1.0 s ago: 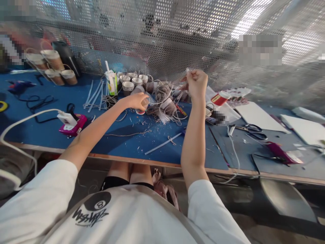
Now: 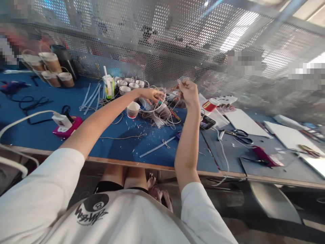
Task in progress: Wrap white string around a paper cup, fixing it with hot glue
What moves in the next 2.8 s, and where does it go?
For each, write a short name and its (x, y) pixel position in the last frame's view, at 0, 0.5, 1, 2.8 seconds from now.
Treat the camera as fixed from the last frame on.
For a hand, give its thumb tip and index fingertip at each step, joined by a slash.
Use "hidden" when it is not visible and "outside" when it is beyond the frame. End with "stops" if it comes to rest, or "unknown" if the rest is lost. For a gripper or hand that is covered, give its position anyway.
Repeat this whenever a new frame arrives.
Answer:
red and white paper cup wrapped in string: (133, 110) (133, 110) hidden (126, 111)
length of off-white string: (162, 102) (170, 107) (162, 80) (152, 100)
right hand: (174, 77)/(177, 86) (190, 82)/(190, 88) (182, 93)/(185, 97) (146, 100)/(150, 101)

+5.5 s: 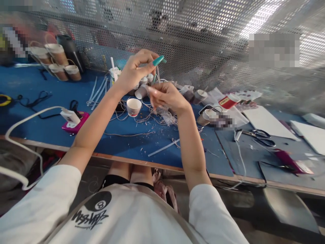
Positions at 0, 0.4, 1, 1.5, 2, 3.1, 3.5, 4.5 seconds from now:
red and white paper cup wrapped in string: (134, 107) (134, 107) (139, 103) (144, 109) (149, 112) (141, 114) stops
blue hot glue gun: hidden hidden (194, 143) (194, 143) (194, 143) (209, 137) (205, 121) (162, 116)
length of off-white string: (157, 78) (152, 108) (161, 131) (160, 128) (159, 126) (150, 127) stops
left hand: (155, 62)/(150, 75) (145, 97)/(143, 96) (139, 108)/(140, 93) (141, 100)/(145, 103) (150, 127)/(148, 97) (141, 124)/(139, 105) (142, 125)/(140, 103) (146, 125)/(136, 103)
right hand: (141, 88)/(147, 98) (153, 102)/(166, 114) (150, 215)/(125, 211) (152, 122)/(159, 101) (147, 116)/(150, 115) (211, 146)/(217, 138) (203, 124)/(203, 126) (163, 113)/(158, 114)

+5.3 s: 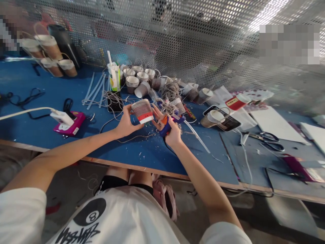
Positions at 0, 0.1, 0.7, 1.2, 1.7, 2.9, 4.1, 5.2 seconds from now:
red and white paper cup wrapped in string: (143, 112) (145, 113) (138, 111) (138, 112) (138, 113) (136, 109) (138, 110) (140, 116)
blue hot glue gun: (171, 123) (170, 124) (174, 123) (168, 123) (168, 124) (214, 140) (199, 145) (199, 145)
length of off-white string: (151, 134) (151, 134) (151, 134) (151, 134) (151, 134) (151, 134) (159, 126) (146, 109)
left hand: (144, 126)/(135, 104) (144, 126)/(137, 103) (144, 124)/(135, 99) (144, 126)/(136, 99) (144, 126)/(137, 100) (142, 122)/(132, 97) (143, 122)/(135, 99) (144, 129)/(142, 104)
right hand: (165, 115)/(160, 114) (167, 115)/(161, 112) (162, 116)/(161, 121) (154, 124)/(162, 132) (157, 127)/(164, 132) (207, 141)/(218, 142) (164, 124)/(163, 120) (157, 104)/(159, 116)

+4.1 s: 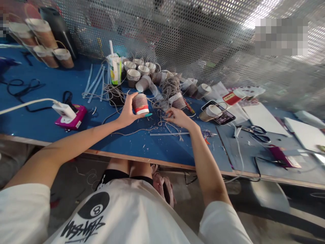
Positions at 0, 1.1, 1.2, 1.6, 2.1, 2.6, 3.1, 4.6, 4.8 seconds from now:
red and white paper cup wrapped in string: (141, 104) (143, 110) stops
length of off-white string: (164, 119) (158, 101) (155, 100) (153, 108) (151, 109) (150, 109) (151, 109) (155, 115) (155, 115)
left hand: (146, 116)/(138, 93) (147, 123)/(144, 98) (147, 124)/(145, 99) (143, 113)/(147, 102) (142, 112)/(146, 103) (141, 113)/(146, 103) (140, 113)/(145, 103) (139, 111)/(145, 103) (142, 112)/(145, 103)
right hand: (165, 119)/(164, 114) (162, 98)/(162, 110) (158, 102)/(159, 113) (149, 106)/(154, 115) (147, 107)/(145, 112) (147, 108)/(145, 111) (148, 109)/(149, 113) (150, 116)/(159, 115) (151, 115)/(159, 115)

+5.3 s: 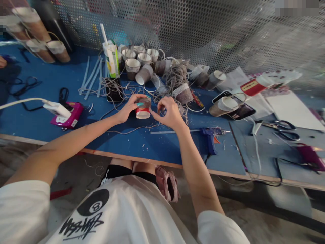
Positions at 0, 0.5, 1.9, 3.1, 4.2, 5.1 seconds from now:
red and white paper cup wrapped in string: (143, 108) (143, 108) (139, 99) (139, 99) stops
blue hot glue gun: (210, 138) (210, 138) (217, 119) (168, 110) (170, 111) (172, 109)
left hand: (139, 105)/(145, 98) (144, 111)/(144, 97) (143, 110)/(136, 88) (146, 110)/(139, 86) (145, 110)/(137, 87) (143, 109)/(135, 86)
right hand: (151, 111)/(160, 111) (158, 103)/(165, 107) (207, 120)/(206, 120) (156, 113)/(162, 118) (159, 115)/(162, 116) (162, 114)/(164, 115)

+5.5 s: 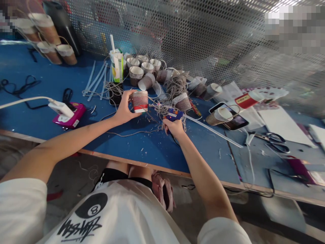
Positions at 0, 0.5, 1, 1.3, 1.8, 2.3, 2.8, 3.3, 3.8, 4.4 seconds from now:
red and white paper cup wrapped in string: (140, 102) (140, 102) (140, 103) (140, 103) (141, 104) (142, 104) (142, 103) (142, 105) (143, 105) (146, 109)
blue hot glue gun: (173, 116) (173, 114) (203, 122) (191, 130) (191, 135) stops
left hand: (144, 114)/(137, 92) (143, 115)/(136, 91) (144, 113)/(139, 89) (144, 113)/(140, 90) (146, 116)/(140, 93) (146, 117)/(140, 94) (144, 117)/(139, 94) (143, 120)/(137, 95) (141, 120)/(138, 96) (144, 125)/(143, 93)
right hand: (162, 120)/(165, 122) (162, 119)/(165, 121) (192, 127)/(203, 122) (182, 127)/(191, 121) (155, 112)/(153, 118) (166, 108)/(160, 118) (181, 102)/(170, 115) (178, 102)/(169, 116) (178, 103)/(167, 115) (151, 120)/(156, 95)

